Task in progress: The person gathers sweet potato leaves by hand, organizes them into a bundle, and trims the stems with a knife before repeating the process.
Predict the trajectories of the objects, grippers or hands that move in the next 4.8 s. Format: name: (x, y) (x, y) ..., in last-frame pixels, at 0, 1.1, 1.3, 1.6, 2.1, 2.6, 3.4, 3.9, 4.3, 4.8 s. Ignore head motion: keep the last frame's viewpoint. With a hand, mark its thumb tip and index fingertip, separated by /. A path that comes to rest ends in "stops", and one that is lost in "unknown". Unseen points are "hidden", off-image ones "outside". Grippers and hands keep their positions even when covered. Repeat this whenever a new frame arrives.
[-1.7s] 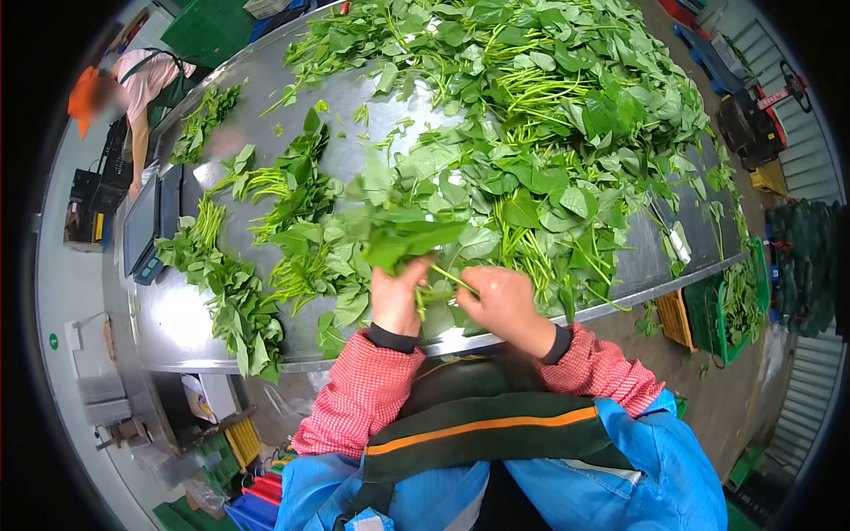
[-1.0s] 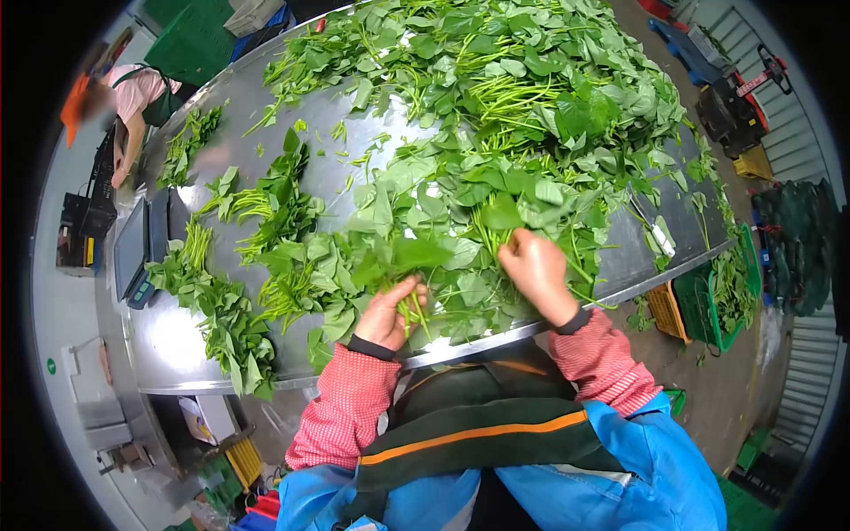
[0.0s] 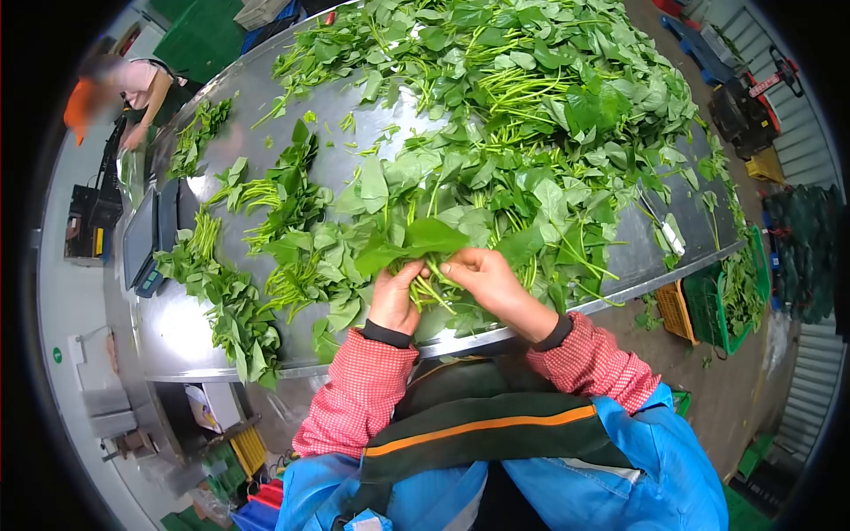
bundle of sweet potato leaves: (409, 239) (363, 232) (386, 241) (402, 242) (367, 239) (427, 227) (395, 241) (416, 244) (409, 235) (409, 242)
left hand: (415, 255)/(414, 248) (374, 253)/(376, 243) (399, 263)/(404, 256) (412, 260)/(425, 260) (387, 260)/(390, 266) (441, 265)/(453, 263) (407, 269)/(417, 265) (443, 269)/(441, 259) (426, 253)/(431, 250) (420, 259)/(430, 263)
right hand: (443, 265)/(440, 269) (460, 292)/(468, 276) (472, 311)/(485, 298) (518, 267)/(535, 267) (539, 242)/(532, 237) (468, 290)/(463, 279) (486, 264)/(495, 262) (465, 281)/(468, 278) (488, 293)/(484, 281) (456, 250)/(457, 261)

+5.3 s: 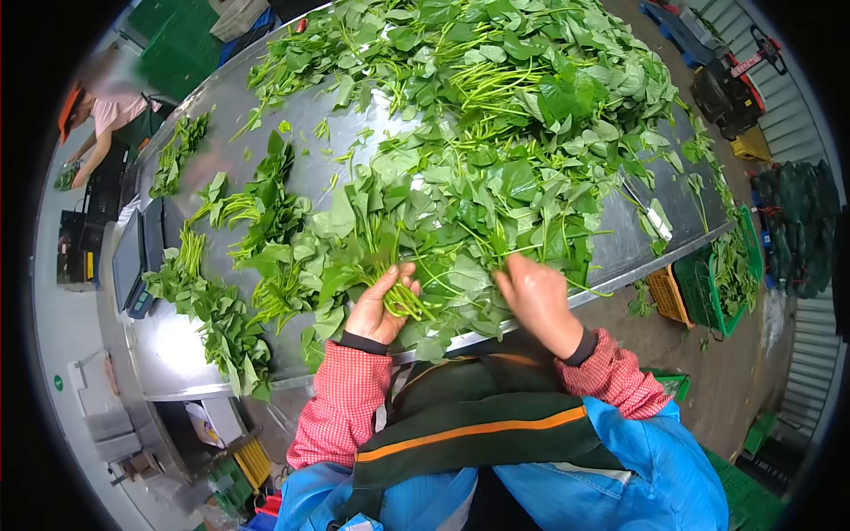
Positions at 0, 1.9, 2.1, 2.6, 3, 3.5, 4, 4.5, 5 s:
bundle of sweet potato leaves: (368, 250) (406, 242) (406, 236) (400, 239) (402, 239) (422, 232) (410, 235) (435, 230) (425, 228)
left hand: (389, 266)/(400, 266) (433, 264)/(443, 257) (422, 261)/(436, 255) (424, 265)/(430, 255) (429, 263)/(435, 253) (440, 271)/(439, 251) (436, 253)/(441, 247) (463, 269)/(459, 252) (461, 263)/(467, 265)
right hand: (494, 282)/(513, 275) (549, 235)/(540, 236) (469, 256)/(484, 257) (481, 250)/(481, 253) (490, 226)/(504, 224) (460, 267)/(461, 273) (485, 259)/(488, 263) (467, 280)/(483, 276) (463, 238)/(471, 238)

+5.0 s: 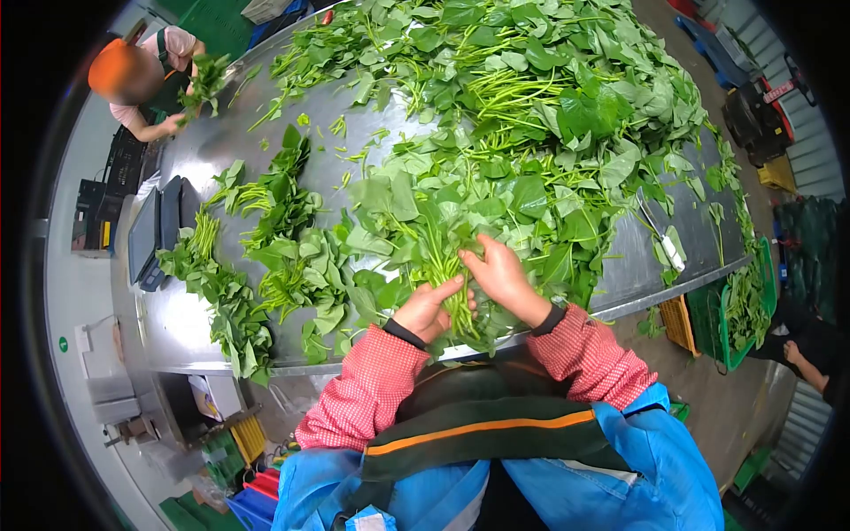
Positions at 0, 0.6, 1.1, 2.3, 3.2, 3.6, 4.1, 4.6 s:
bundle of sweet potato leaves: (428, 239) (475, 221) (458, 200) (420, 218) (444, 265) (273, 211) (293, 197) (260, 179)
left hand: (459, 278)/(466, 280) (405, 261)/(404, 243) (425, 257)/(425, 244) (446, 266)/(453, 256) (341, 344)/(356, 324) (280, 334)/(296, 325) (260, 261)/(263, 260) (246, 245)/(251, 245)
right hand: (465, 252)/(474, 252) (481, 381)/(487, 366) (592, 144)/(585, 131) (487, 299)/(497, 293) (385, 309)/(324, 287) (214, 253)/(189, 222) (261, 222)/(228, 208) (224, 205)/(200, 191)

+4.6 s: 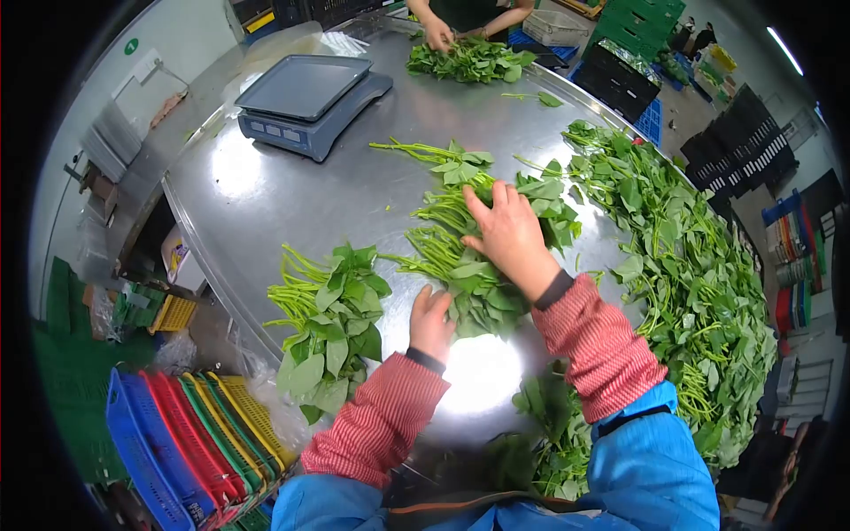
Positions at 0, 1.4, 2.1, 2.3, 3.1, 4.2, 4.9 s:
white-handled knife: outside outside outside (670, 509) outside hidden (653, 511)
pile of loose leaf scraps: (551, 431) (551, 431) (587, 464) (596, 466) (700, 515) (711, 498) (711, 498)
left hand: (445, 295)/(435, 284) (437, 147)/(434, 154) (529, 489)/(574, 446) (559, 496)/(612, 459) (691, 528)/(716, 503) (613, 504)/(615, 495) (604, 489)/(606, 480)
right hand: (475, 234)/(474, 188) (478, 224)/(496, 176) (653, 503)/(663, 499) (654, 518)/(663, 517) outside (689, 422)/(722, 385) (723, 399)/(732, 378)

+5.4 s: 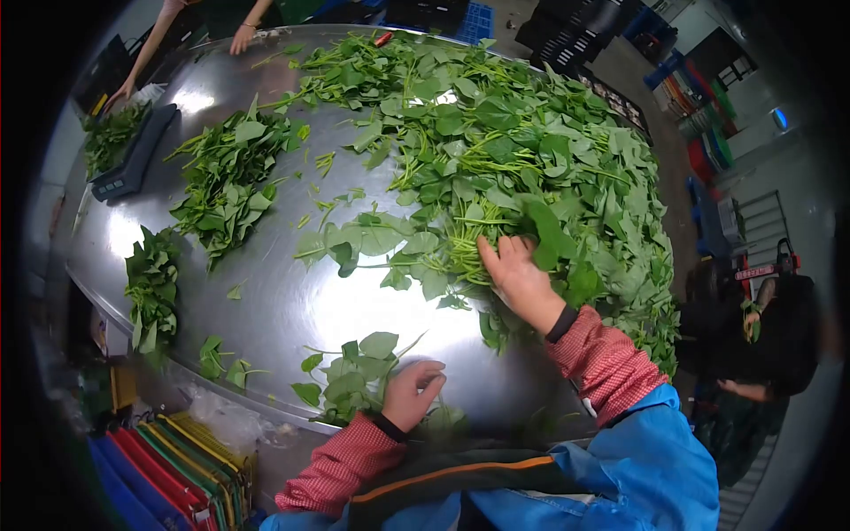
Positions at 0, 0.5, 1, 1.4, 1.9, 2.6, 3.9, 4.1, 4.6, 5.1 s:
white-handled knife: (581, 391) (581, 391) (577, 385) (574, 380) (564, 369) (590, 380) (611, 408) stops
bundle of sweet potato leaves: (545, 252) (577, 332) (547, 378) (500, 391) (546, 417) (542, 391) (538, 379) (529, 365) (491, 347) (440, 346)
left hand: (442, 381)/(442, 368) (537, 355)/(515, 284) (561, 380)/(553, 332) (519, 388)/(519, 370) (574, 411)/(560, 400) (554, 391)/(562, 367) (541, 423)/(530, 379) (521, 417)/(516, 388) (477, 388)/(483, 365) (423, 403)/(412, 346)
right hand: (500, 275)/(490, 235) (599, 320)/(619, 268) (572, 379)/(584, 344) (586, 393)/(593, 387) (589, 395)/(592, 394) (588, 392)/(588, 394) (531, 405)/(523, 369) (527, 402)/(509, 377) (499, 420)/(490, 392) (570, 365)/(559, 358)

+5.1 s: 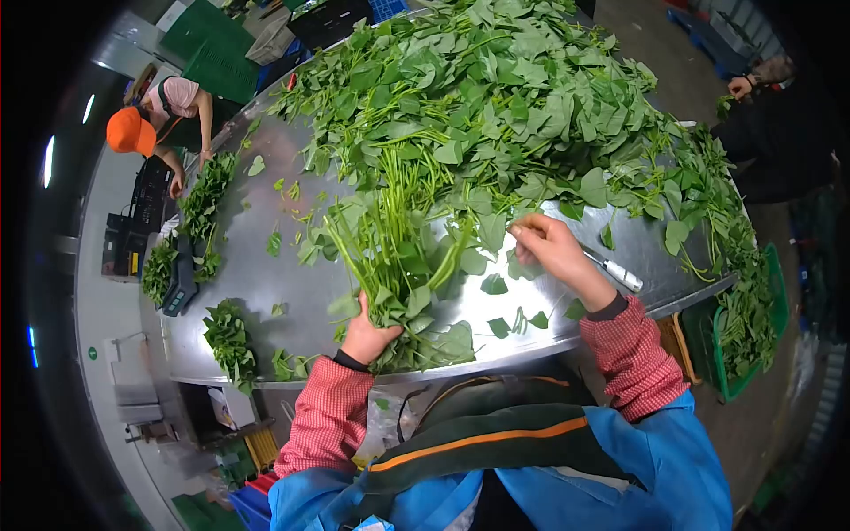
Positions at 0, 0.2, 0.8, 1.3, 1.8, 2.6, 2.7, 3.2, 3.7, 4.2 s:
bundle of sweet potato leaves: (396, 272) (404, 286) (417, 300) (440, 307) (440, 314) (425, 295) (425, 294) (442, 299) (437, 281) (423, 263)
left hand: (402, 327)/(373, 281) (404, 334)/(394, 300) (387, 328)/(386, 306) (387, 333)/(404, 306) (387, 327)/(413, 302) (377, 314)/(384, 294) (378, 314)/(383, 298) (391, 309)/(406, 270) (384, 307)/(400, 265) (390, 301)/(387, 264)
right hand: (513, 233)/(512, 232) (474, 227)/(476, 215) (556, 202)/(551, 208) (511, 231)/(506, 232) (496, 218)/(495, 218) (501, 256)/(499, 256) (498, 245)/(503, 225) (471, 236)/(465, 231) (477, 247)/(479, 214) (456, 248)/(464, 238)

